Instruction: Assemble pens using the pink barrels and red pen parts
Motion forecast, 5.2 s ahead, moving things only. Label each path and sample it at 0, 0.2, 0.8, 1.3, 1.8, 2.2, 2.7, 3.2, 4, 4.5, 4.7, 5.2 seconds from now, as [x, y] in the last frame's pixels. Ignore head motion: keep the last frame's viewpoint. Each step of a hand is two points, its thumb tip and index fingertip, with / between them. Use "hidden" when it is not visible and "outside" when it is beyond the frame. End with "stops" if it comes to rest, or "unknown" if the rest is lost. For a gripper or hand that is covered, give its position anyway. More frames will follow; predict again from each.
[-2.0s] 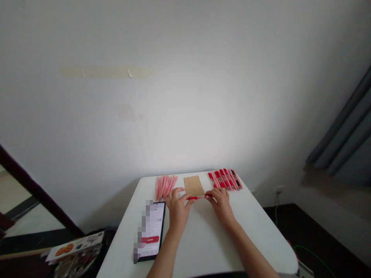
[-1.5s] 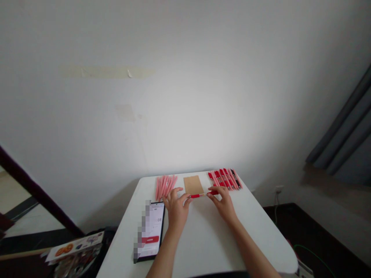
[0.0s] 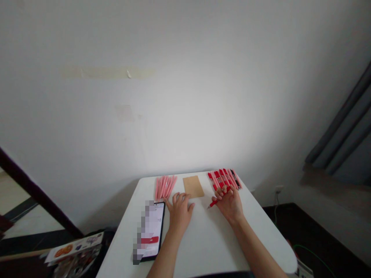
red pen: [220, 197] [220, 197] [216, 192] [214, 194] [212, 198] [209, 199] [209, 199] [211, 198] [217, 194] [221, 195] stops
brown paper square: [193, 186] [193, 186] [196, 192] [196, 195] [199, 197] [200, 198] [199, 198] [199, 198] [200, 196] [193, 191] stops
left hand: [191, 204]/[191, 196] [191, 204]/[191, 197] [190, 204]/[193, 201] [194, 206]/[196, 204] [196, 211]/[196, 201] [197, 211]/[197, 201] [197, 212]/[197, 202] [197, 212]/[197, 202] [193, 208]/[194, 200] [186, 201]/[187, 196] [184, 200]/[185, 194] [183, 201]/[185, 194]
right hand: [230, 184]/[225, 194] [232, 183]/[223, 192] [217, 188]/[215, 189] [208, 194]/[208, 191] [206, 200]/[205, 198] [204, 202]/[204, 201] [204, 202]/[204, 201] [205, 201]/[205, 200] [210, 194]/[208, 193] [222, 188]/[217, 186] [233, 184]/[217, 191] [232, 184]/[221, 195]

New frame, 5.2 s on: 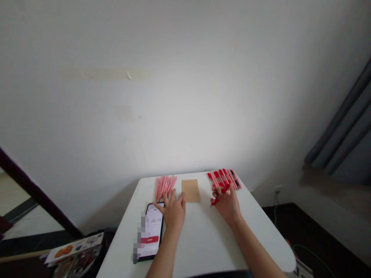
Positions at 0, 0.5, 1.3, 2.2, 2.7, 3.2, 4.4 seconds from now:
red pen: [221, 195] [216, 192] [200, 198] [197, 197] [208, 186] [225, 183] [222, 180]
left hand: [183, 201]/[185, 194] [187, 199]/[187, 192] [187, 195]/[187, 196] [184, 196]/[184, 195] [190, 200]/[189, 188] [193, 202]/[191, 189] [191, 203]/[190, 193]
right hand: [231, 184]/[220, 195] [213, 191]/[208, 188] [205, 200]/[202, 198] [209, 197]/[204, 196] [217, 190]/[215, 189] [227, 187]/[225, 188] [221, 189]/[217, 186]

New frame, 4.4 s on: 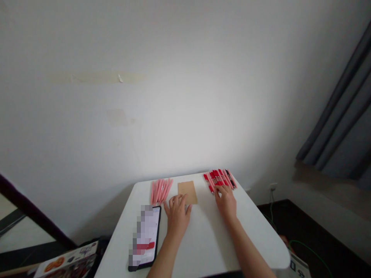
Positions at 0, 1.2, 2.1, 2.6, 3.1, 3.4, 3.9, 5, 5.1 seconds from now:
pink pen barrel: hidden [174, 191] [191, 201] stops
pink pen cap: hidden [178, 183] [200, 199] stops
left hand: [188, 206]/[187, 196] [169, 202]/[168, 201] [184, 201]/[186, 200] [185, 202]/[188, 201] [184, 203]/[187, 204] [187, 202]/[188, 199] stops
right hand: [218, 190]/[214, 187] [204, 202]/[199, 203] [203, 199]/[200, 195] [203, 199]/[201, 199] [204, 199]/[201, 198] [205, 197]/[202, 196] stops

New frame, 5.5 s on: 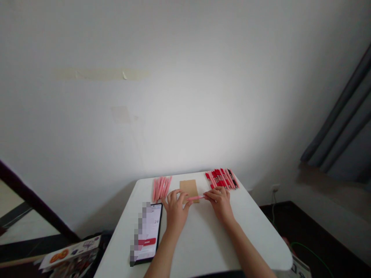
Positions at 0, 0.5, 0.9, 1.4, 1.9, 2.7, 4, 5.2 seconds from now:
pink pen barrel: [192, 198] [192, 199] [192, 200] [191, 199] [185, 197] [182, 198] [182, 196] hidden
pink pen cap: [203, 197] [203, 197] [203, 197] [204, 196] [207, 192] [208, 191] [203, 198] [199, 202]
white pen refill: hidden hidden hidden [197, 197] [197, 194] [187, 189] [183, 188] [182, 187]
left hand: [190, 200]/[188, 197] [190, 200]/[188, 196] [187, 199]/[188, 200] [186, 199]/[186, 200] [179, 199]/[181, 198] [178, 199]/[176, 199] [190, 203]/[189, 198] [193, 206]/[194, 203]
right hand: [206, 195]/[203, 194] [206, 195]/[203, 195] [205, 196]/[203, 195] [209, 193]/[205, 193] [212, 191]/[208, 191] [214, 189]/[211, 190] [208, 197]/[205, 195] [202, 201]/[197, 199]

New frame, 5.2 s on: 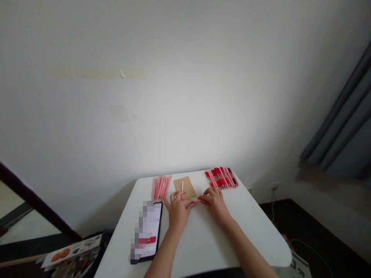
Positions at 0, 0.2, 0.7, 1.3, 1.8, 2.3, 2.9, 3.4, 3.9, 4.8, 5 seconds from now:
left hand: [193, 204]/[194, 202] [193, 205]/[193, 201] [191, 204]/[193, 202] [190, 204]/[189, 203] [190, 204]/[189, 201] [194, 204]/[194, 202] [192, 204]/[193, 203] [193, 205]/[192, 204] [190, 202]/[190, 201] [182, 197]/[180, 200] [182, 196]/[180, 199]
right hand: [201, 200]/[197, 198] [201, 200]/[198, 198] [202, 198]/[199, 198] [206, 194]/[203, 194] [205, 196]/[202, 195] [202, 200]/[199, 199] [204, 198]/[201, 196] [203, 195]/[204, 197] [207, 197]/[203, 195] [203, 199]/[199, 195] [206, 197]/[202, 192]

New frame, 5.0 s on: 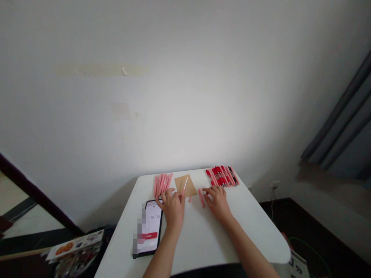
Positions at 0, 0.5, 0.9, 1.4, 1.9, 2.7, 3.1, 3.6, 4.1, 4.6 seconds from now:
white pen refill: [185, 185] [197, 194] [198, 192] [203, 190] [202, 189] [196, 196] [197, 194] [195, 194] [191, 197] [190, 195]
left hand: [182, 194]/[180, 197] [189, 196]/[189, 197] [185, 196]/[185, 196] [184, 193]/[181, 194] [177, 195]/[174, 197] [189, 197]/[189, 197] [181, 198]/[181, 197] [179, 198]/[178, 196] [177, 198]/[177, 195] [177, 196]/[177, 194]
right hand: [206, 194]/[202, 190] [205, 194]/[201, 191] [209, 191]/[205, 191] [210, 191]/[206, 190] [210, 191]/[207, 191] [205, 195]/[202, 195] [207, 192]/[203, 191] [196, 189]/[193, 191] [187, 192]/[185, 193] [190, 191]/[185, 191]

